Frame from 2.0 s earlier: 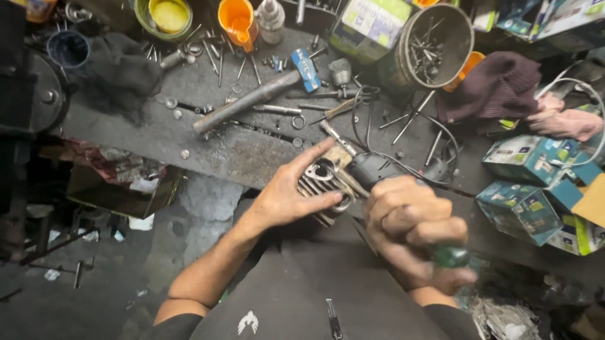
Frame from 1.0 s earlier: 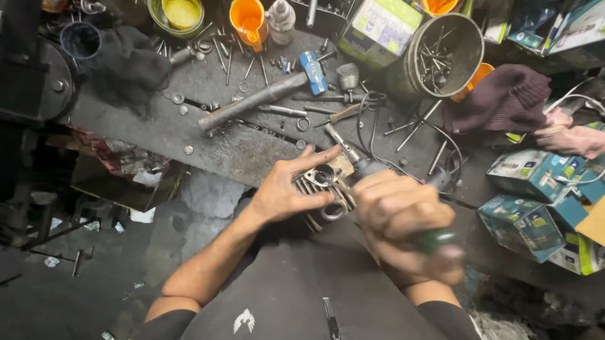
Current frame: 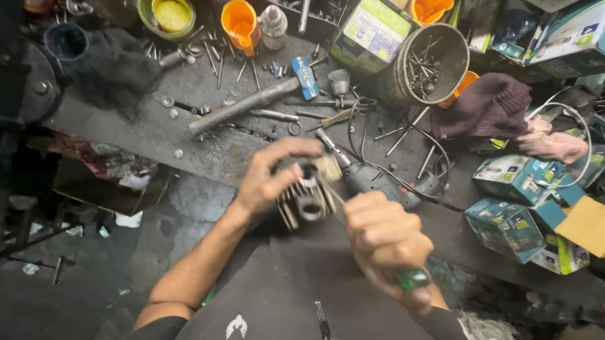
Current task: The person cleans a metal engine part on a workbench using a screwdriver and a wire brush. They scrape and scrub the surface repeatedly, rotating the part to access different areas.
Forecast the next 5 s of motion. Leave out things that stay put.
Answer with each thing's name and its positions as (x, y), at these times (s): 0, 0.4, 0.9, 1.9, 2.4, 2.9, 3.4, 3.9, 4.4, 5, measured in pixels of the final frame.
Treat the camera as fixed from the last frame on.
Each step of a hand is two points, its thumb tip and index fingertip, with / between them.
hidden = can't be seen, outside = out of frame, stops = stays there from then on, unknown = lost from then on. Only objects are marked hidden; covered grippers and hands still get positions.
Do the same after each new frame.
finned metal engine cylinder head: (307, 192) (275, 162) (289, 184) (295, 193) (302, 188) (308, 195) (301, 194) (298, 188) (298, 193) (297, 193)
green-handled screwdriver: (364, 225) (345, 213) (352, 197) (297, 164) (357, 179) (372, 187) (335, 206) (352, 187) (333, 183) (322, 172)
left hand: (299, 175)/(314, 151) (238, 110)/(258, 124) (278, 124)/(289, 125) (291, 235)/(282, 170) (297, 231)/(288, 170) (294, 228)/(285, 188) (291, 228)/(280, 185) (293, 223)/(280, 173) (290, 228)/(276, 186) (282, 233)/(277, 182)
right hand: (446, 308)/(385, 267) (405, 268)/(361, 241) (425, 249)/(373, 226) (334, 169)/(315, 188) (428, 174)/(391, 182) (450, 199)/(402, 202) (385, 241)/(354, 231) (403, 207)/(376, 210) (382, 218)/(371, 186) (351, 222)/(340, 205)

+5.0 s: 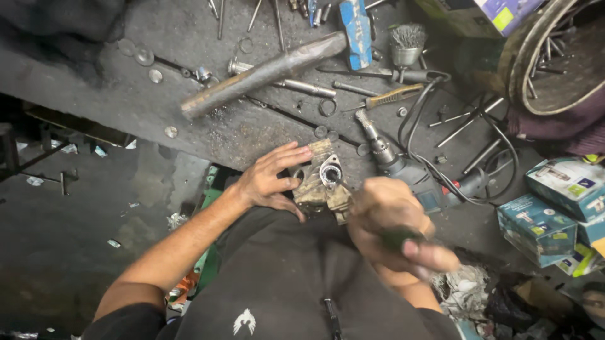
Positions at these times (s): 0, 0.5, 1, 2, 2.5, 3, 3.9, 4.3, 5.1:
finned metal engine cylinder head: (321, 184) (324, 186) (323, 184) (327, 188) (322, 182) (322, 177) (335, 171) (278, 163) (285, 179)
green-handled screwdriver: (373, 212) (438, 260) (394, 212) (425, 218) (374, 187) (391, 173) (566, 289) (578, 275) (384, 172)
left hand: (299, 221)/(301, 179) (300, 224)/(301, 179) (302, 221)/(299, 182) (304, 223)/(300, 184) (303, 219)/(300, 181) (307, 209)/(294, 175) (319, 192)/(338, 128) (280, 185)/(248, 134) (293, 206)/(254, 157)
right hand: (412, 314)/(393, 268) (464, 326)/(435, 279) (419, 267)/(403, 232) (436, 230)/(419, 203) (343, 183)/(343, 158) (419, 166)/(408, 135) outside/(597, 280) outside/(581, 266) (415, 152)/(391, 144)

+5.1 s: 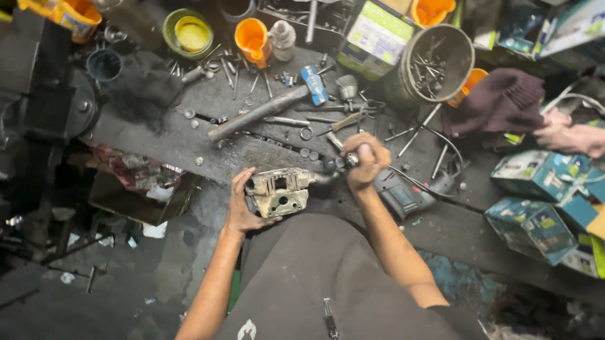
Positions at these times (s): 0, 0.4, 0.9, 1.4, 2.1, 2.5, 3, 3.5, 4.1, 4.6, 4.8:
finned metal engine cylinder head: (280, 192) (281, 191) (276, 193) (263, 173) (283, 162) (283, 162) (283, 162) (286, 163) (290, 164) stops
green-handled screwdriver: (346, 162) (314, 156) stops
hammer with blue head: (267, 110) (267, 110) (267, 110) (267, 110) (267, 108) (253, 83) stops
shiny steel punch rod: (278, 120) (278, 120) (278, 120) (278, 120) (278, 120) (278, 120) (272, 113) (331, 178) (370, 178) (343, 177) (338, 172)
left hand: (288, 215)/(253, 164) (261, 186)/(266, 167) (253, 182)/(262, 169) (236, 171)/(237, 156) (243, 133)/(239, 103) (243, 105)/(249, 83) (267, 121)/(270, 102) (319, 184)/(333, 170) (285, 144)/(288, 136) (288, 138)/(283, 129) (288, 138)/(283, 129)
right hand: (364, 146)/(351, 149) (356, 152)/(348, 160) (320, 194)/(314, 172) (323, 161)/(314, 152) (333, 166)/(320, 160) (343, 172)/(332, 167) (338, 175)/(326, 167) (319, 179)/(321, 155) (346, 184)/(348, 170) (334, 182)/(335, 169) (338, 180)/(340, 168)

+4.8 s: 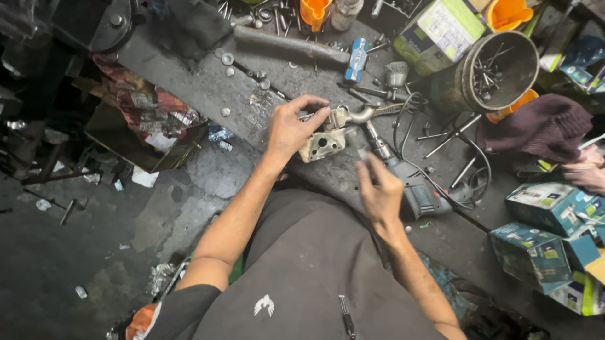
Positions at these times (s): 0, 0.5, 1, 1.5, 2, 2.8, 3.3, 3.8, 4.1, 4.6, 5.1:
shiny steel punch rod: (364, 159) (382, 154) (363, 157) (354, 156) (379, 158) (363, 158) (357, 155) (365, 155) (364, 155) (291, 122) (290, 82)
left hand: (327, 110)/(324, 100) (329, 109)/(326, 99) (329, 109)/(326, 100) (330, 109)/(326, 100) (329, 109)/(325, 101) (329, 110)/(326, 102) (329, 109)/(325, 101) (330, 109)/(326, 101) (326, 107)/(322, 100) (305, 105)/(309, 106) (301, 78)/(309, 60)
right hand: (363, 167)/(369, 155) (373, 166)/(379, 154) (361, 171)/(365, 154) (357, 171)/(364, 157) (368, 169)/(373, 155) (361, 170)/(367, 157) (359, 169)/(363, 158) (359, 168)/(363, 156) (361, 168)/(362, 158) (356, 173)/(360, 155) (398, 118)/(400, 101)

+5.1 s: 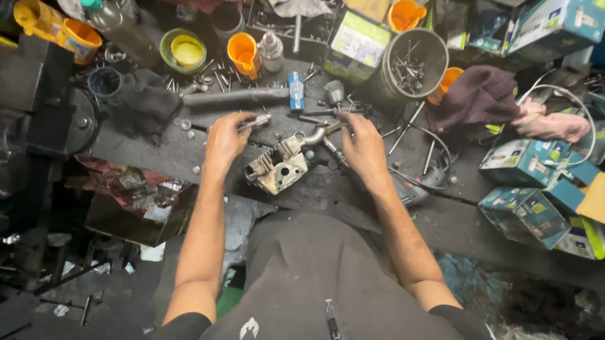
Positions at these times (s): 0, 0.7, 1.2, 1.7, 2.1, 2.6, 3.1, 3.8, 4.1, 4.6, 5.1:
finned metal engine cylinder head: (278, 165) (289, 163) (289, 164) (252, 176) (229, 183) (269, 169) stops
dark grey rag: (142, 106) (142, 106) (142, 106) (142, 106) (142, 106) (142, 106) (139, 103) (142, 158) (169, 153) (182, 151) (182, 151)
left hand: (250, 121)/(252, 105) (275, 155)/(276, 141) (285, 163)/(274, 143) (247, 168)/(229, 151) (223, 174)/(207, 168) (273, 165)/(259, 148) (123, 96)/(103, 95) (73, 139)/(109, 146) (108, 128)/(150, 133) (192, 113)/(187, 108) (195, 109)/(191, 106)
right hand: (346, 128)/(341, 114) (332, 189)/(326, 180) (316, 207)/(312, 197) (324, 192)/(328, 187) (308, 194)/(316, 186) (303, 197)/(310, 191) (308, 195)/(315, 188) (304, 191)/(307, 185) (304, 193)/(308, 188) (302, 197)/(306, 187) (302, 200)/(307, 191)

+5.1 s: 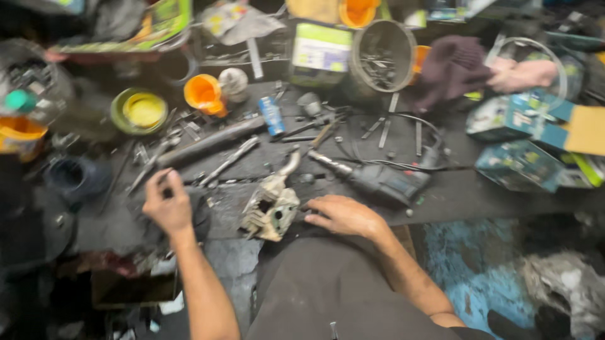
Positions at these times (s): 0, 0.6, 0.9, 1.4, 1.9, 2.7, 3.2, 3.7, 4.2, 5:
left hand: (170, 167)/(166, 165) (259, 163)/(259, 158) (283, 156)/(284, 151) (352, 140)/(360, 129) (343, 173)/(344, 157) (267, 201)/(260, 186) (277, 193)/(274, 178) (235, 170)/(229, 154) (201, 165)/(192, 146) (175, 127)/(168, 119)
right hand: (309, 220)/(310, 207) (361, 220)/(352, 211) (385, 223)/(373, 214) (424, 208)/(412, 200) (414, 204)/(401, 195) (312, 231)/(299, 228) (310, 199)/(298, 198) (309, 189)/(299, 188) (302, 194)/(292, 194) (295, 201)/(285, 201)

